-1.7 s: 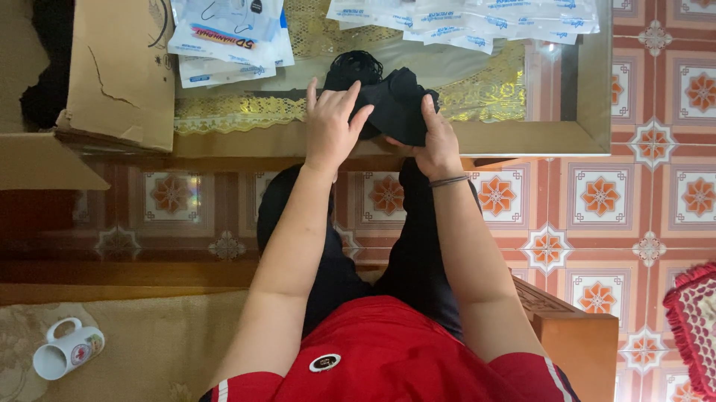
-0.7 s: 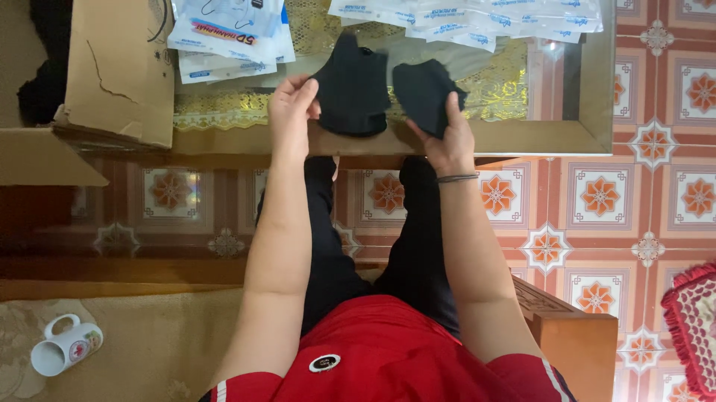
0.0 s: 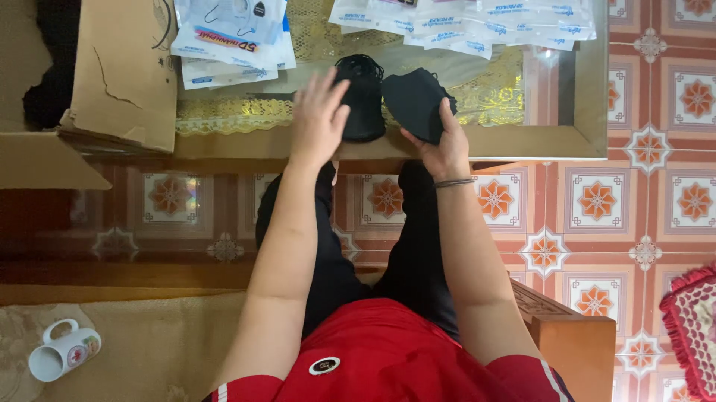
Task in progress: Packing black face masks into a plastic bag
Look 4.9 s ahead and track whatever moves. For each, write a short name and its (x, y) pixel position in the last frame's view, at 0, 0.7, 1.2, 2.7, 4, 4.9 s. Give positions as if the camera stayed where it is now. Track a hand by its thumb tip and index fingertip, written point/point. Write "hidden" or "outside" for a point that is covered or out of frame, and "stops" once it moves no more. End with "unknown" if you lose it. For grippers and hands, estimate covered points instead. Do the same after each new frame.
small bunch of black face masks: (416, 104) (401, 107) (404, 114) (401, 107) (396, 115) (416, 106)
black face mask: hidden hidden (388, 108) (349, 104) hidden hidden
black face mask: hidden hidden hidden hidden (386, 111) (352, 103)
left hand: (345, 104)/(349, 86) (357, 99)/(356, 81) (367, 109)/(358, 104) (317, 96)/(315, 86) (352, 108)/(355, 102) (317, 110)/(319, 98)
right hand: (446, 96)/(431, 101) (432, 103)/(421, 98) (416, 102)/(408, 104) (425, 102)/(419, 103) (411, 105)/(403, 107) (450, 91)/(433, 98)

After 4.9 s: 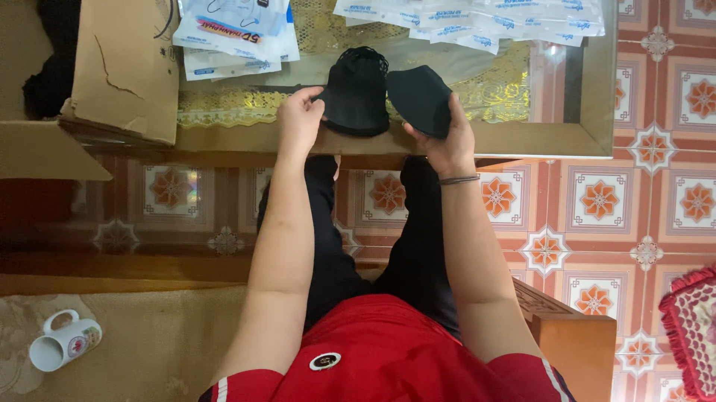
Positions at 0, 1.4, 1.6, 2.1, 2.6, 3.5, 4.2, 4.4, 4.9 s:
small bunch of black face masks: (420, 100) (404, 110) (421, 100) (415, 97) (396, 110) (428, 100) (366, 95) hidden hidden
black face mask: hidden (387, 103) (360, 74) (354, 96) hidden hidden hidden hidden hidden
black face mask: hidden hidden hidden hidden (389, 108) (355, 94) hidden hidden hidden
left hand: (319, 104)/(321, 91) (352, 99)/(352, 93) (325, 81)/(324, 76) (321, 101)/(317, 90) (360, 101)/(357, 88) (322, 100)/(321, 92) (339, 87)/(342, 73) (332, 95)/(317, 77) (352, 123)/(324, 102)
right hand: (454, 86)/(436, 93) (417, 99)/(412, 102) (436, 96)/(433, 96) (448, 96)/(441, 93) (412, 99)/(404, 95) (450, 97)/(442, 97) (398, 96)/(405, 76) (380, 102)/(391, 89) (369, 126)/(385, 97)

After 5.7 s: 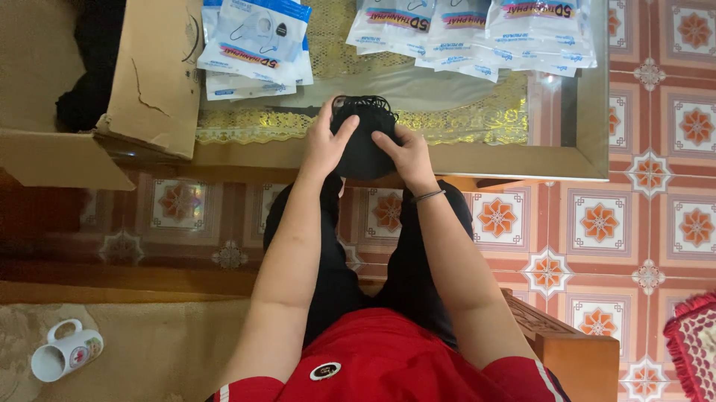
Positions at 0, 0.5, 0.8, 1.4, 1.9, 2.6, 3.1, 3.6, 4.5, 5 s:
stack of black face masks: (364, 138) (351, 145) (337, 159) (305, 120) (300, 107) (279, 133) (349, 150) (356, 148) (361, 142) (361, 133)
blue and white plastic mask bag: (256, 39) (256, 39) (256, 39) (256, 39) (254, 36) (340, 65) (396, 91) (401, 94) (383, 99) (380, 97)
left hand: (360, 117)/(338, 96) (363, 132)/(371, 108) (372, 164)/(362, 110) (342, 119)/(333, 112) (331, 118)/(322, 123) (325, 137)/(323, 106) (369, 143)/(356, 109) (369, 148)/(357, 107) (366, 127)/(361, 120) (374, 129)/(362, 122)
right hand: (375, 138)/(380, 138) (369, 137)/(372, 138) (367, 146)/(379, 144) (337, 69)/(336, 62) (260, 78)/(264, 68) (368, 90)/(382, 96) (404, 115)/(409, 119) (389, 120)/(396, 133) (386, 123)/(392, 129) (385, 119)/(390, 127)

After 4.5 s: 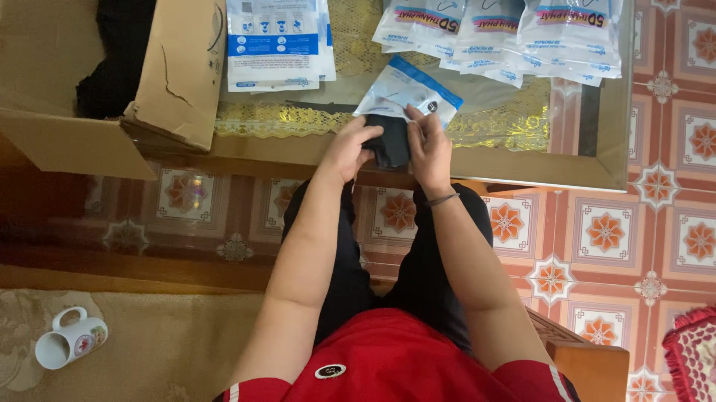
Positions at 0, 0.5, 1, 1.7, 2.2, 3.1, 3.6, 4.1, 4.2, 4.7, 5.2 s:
stack of black face masks: (388, 141) (389, 133) (390, 109) (410, 97) (397, 101) (381, 130) outside outside outside stops
blue and white plastic mask bag: (409, 98) (407, 95) (396, 96) (411, 93) (396, 102) (381, 132) (450, 1) outside outside stops
left hand: (388, 126)/(383, 118) (398, 128)/(384, 120) (391, 122)/(383, 112) (344, 119)/(348, 116) (381, 124)/(366, 115) (342, 101)/(345, 117) (339, 103)/(345, 108) (337, 100)/(348, 108) (338, 99)/(347, 106) outside (86, 28)/(76, 15)
right hand: (411, 123)/(416, 129) (410, 119)/(414, 127) (386, 129)/(392, 134) (417, 128)/(422, 126) (447, 118)/(429, 115) (404, 131)/(399, 140) (460, 25)/(463, 40) (467, 30)/(450, 21) (461, 37)/(446, 31) (339, 101)/(335, 100) (335, 100)/(329, 99)

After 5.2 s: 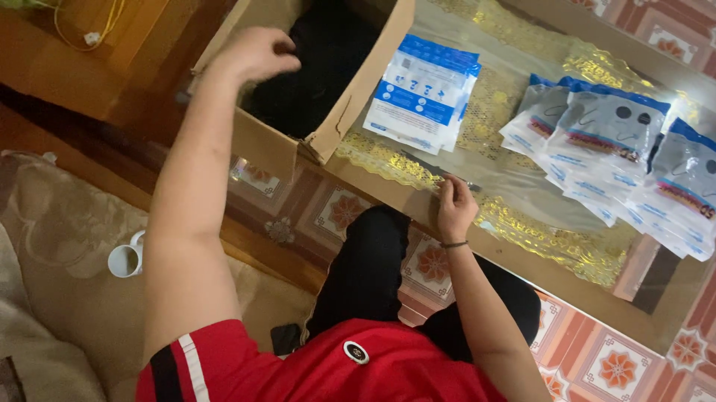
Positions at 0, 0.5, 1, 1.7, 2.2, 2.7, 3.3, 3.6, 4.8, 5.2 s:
thick bundle of black face masks: (280, 100) (280, 100) (280, 100) (282, 94) (274, 97) (282, 88) (445, 228) (538, 269) (544, 275) (543, 277)
left hand: (300, 64)/(293, 48) (289, 116)/(293, 74) (294, 121)/(295, 95) (292, 93)/(293, 65) (283, 103)/(290, 66) (269, 97)/(278, 79) (356, 109)/(361, 80) (466, 201)/(449, 173) (486, 221)/(474, 199) (487, 229)/(477, 209)
right hand: (449, 181)/(444, 176) (447, 180)/(441, 176) (446, 180)/(441, 176) (447, 179)/(442, 175) (446, 178)/(440, 174) (443, 178)/(439, 172) (422, 212)/(413, 205) (446, 245)/(413, 228) (531, 235)/(503, 230) (527, 231)/(502, 225)

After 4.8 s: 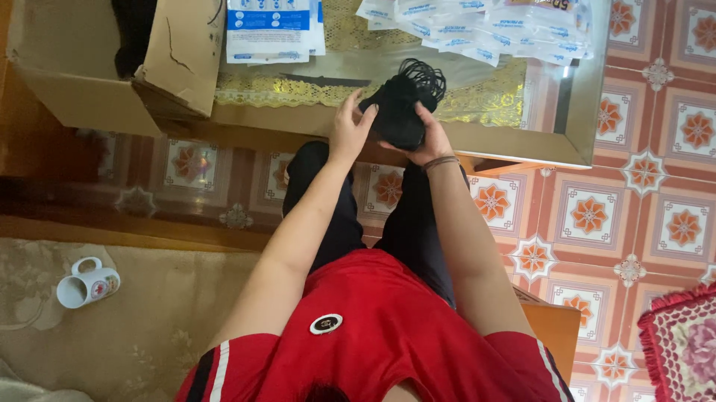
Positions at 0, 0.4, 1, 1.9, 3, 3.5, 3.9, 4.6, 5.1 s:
thick bundle of black face masks: (401, 107) (403, 109) (414, 105) (374, 70) (404, 95) (412, 98) (423, 95) (404, 97) (402, 97)
black face mask: hidden hidden hidden hidden hidden (382, 80) (360, 93) (359, 77) (359, 77)
left hand: (375, 105)/(359, 90) (379, 113)/(363, 97) (388, 102)/(378, 91) (375, 101)/(379, 62) (382, 97)/(368, 76) (357, 82)/(349, 80) (336, 97)/(331, 90) (374, 98)/(365, 82) (378, 106)/(369, 91)
right hand: (415, 97)/(395, 107) (416, 99)/(398, 106) (426, 96)/(410, 103) (394, 100)/(359, 105) (419, 82)/(402, 88) (417, 93)/(404, 97) (436, 95)/(432, 94) (408, 95)/(402, 98) (404, 94)/(400, 98)

